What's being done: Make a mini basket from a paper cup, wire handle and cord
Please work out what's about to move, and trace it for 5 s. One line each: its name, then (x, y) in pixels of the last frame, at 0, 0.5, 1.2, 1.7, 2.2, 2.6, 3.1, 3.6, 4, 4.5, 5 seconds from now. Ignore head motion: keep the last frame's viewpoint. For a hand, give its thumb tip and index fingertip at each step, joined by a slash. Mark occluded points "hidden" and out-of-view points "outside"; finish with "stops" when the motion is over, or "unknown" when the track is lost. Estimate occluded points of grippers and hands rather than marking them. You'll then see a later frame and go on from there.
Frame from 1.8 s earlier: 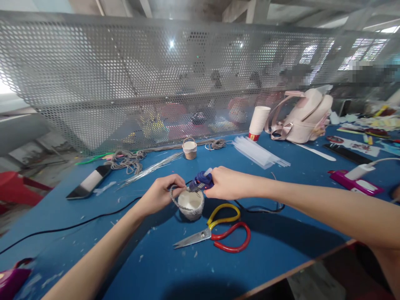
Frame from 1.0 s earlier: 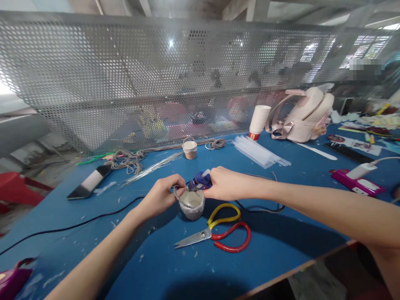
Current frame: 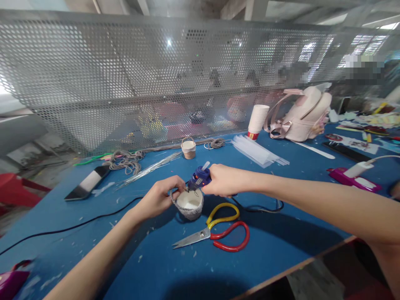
left hand: (181, 191)/(182, 197) (179, 190)/(179, 195) (172, 194)/(174, 199) (177, 191)/(175, 200) stops

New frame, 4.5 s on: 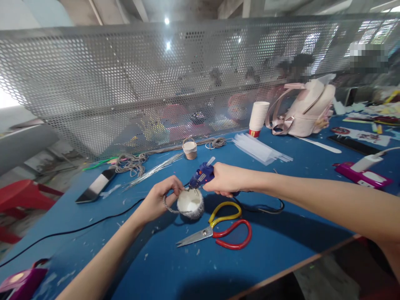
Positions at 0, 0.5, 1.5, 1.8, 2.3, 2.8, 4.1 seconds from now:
blue hot glue gun: (205, 173) (206, 174) (205, 175) (205, 176) (219, 169) (206, 177) (204, 180)
left hand: (179, 190)/(176, 199) (178, 191)/(176, 200) (179, 190)/(176, 200) (180, 190)/(177, 199) (180, 191)/(179, 200) (182, 191)/(181, 198) (185, 189)/(185, 187)
right hand: (209, 190)/(217, 193) (210, 190)/(218, 193) (210, 191)/(218, 193) (210, 193)/(219, 194) (212, 185)/(220, 193) (198, 192)/(196, 189) (197, 193)/(195, 190)

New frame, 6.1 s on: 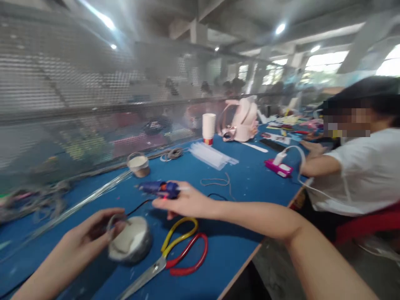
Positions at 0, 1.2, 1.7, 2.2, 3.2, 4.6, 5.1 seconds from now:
blue hot glue gun: (165, 190) (186, 188) (191, 180) (185, 181) (158, 192) (168, 189) (161, 195)
gray cord-wrapped paper cup basket: (130, 240) (137, 228) (140, 224) (146, 226) (146, 229) stops
left hand: (124, 224)/(122, 217) (123, 247)/(127, 210) (138, 238)/(134, 211) (130, 242)/(143, 211) (141, 212)/(145, 211) (139, 217)/(143, 205) (141, 211)/(145, 213)
right hand: (152, 207)/(155, 203) (184, 208)/(184, 209) (188, 198)/(188, 199) (183, 199)/(182, 201) (150, 213)/(151, 208) (156, 204)/(159, 205) (156, 210)/(156, 210)

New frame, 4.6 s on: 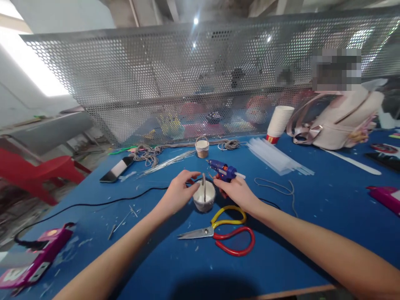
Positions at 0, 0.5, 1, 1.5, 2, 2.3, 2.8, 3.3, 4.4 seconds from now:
blue hot glue gun: (225, 171) (218, 174) (217, 174) (227, 172) (225, 186) (219, 182) (216, 177) (213, 176) (217, 177)
left hand: (200, 184)/(204, 176) (202, 180)/(204, 183) (199, 181)/(199, 182) (199, 182)/(199, 185) stops
right hand: (214, 180)/(215, 181) (212, 184)/(212, 184) (212, 185)/(211, 184) (220, 181)/(222, 183) (218, 193)/(221, 197) (214, 191)/(218, 194) (210, 188)/(220, 192) stops

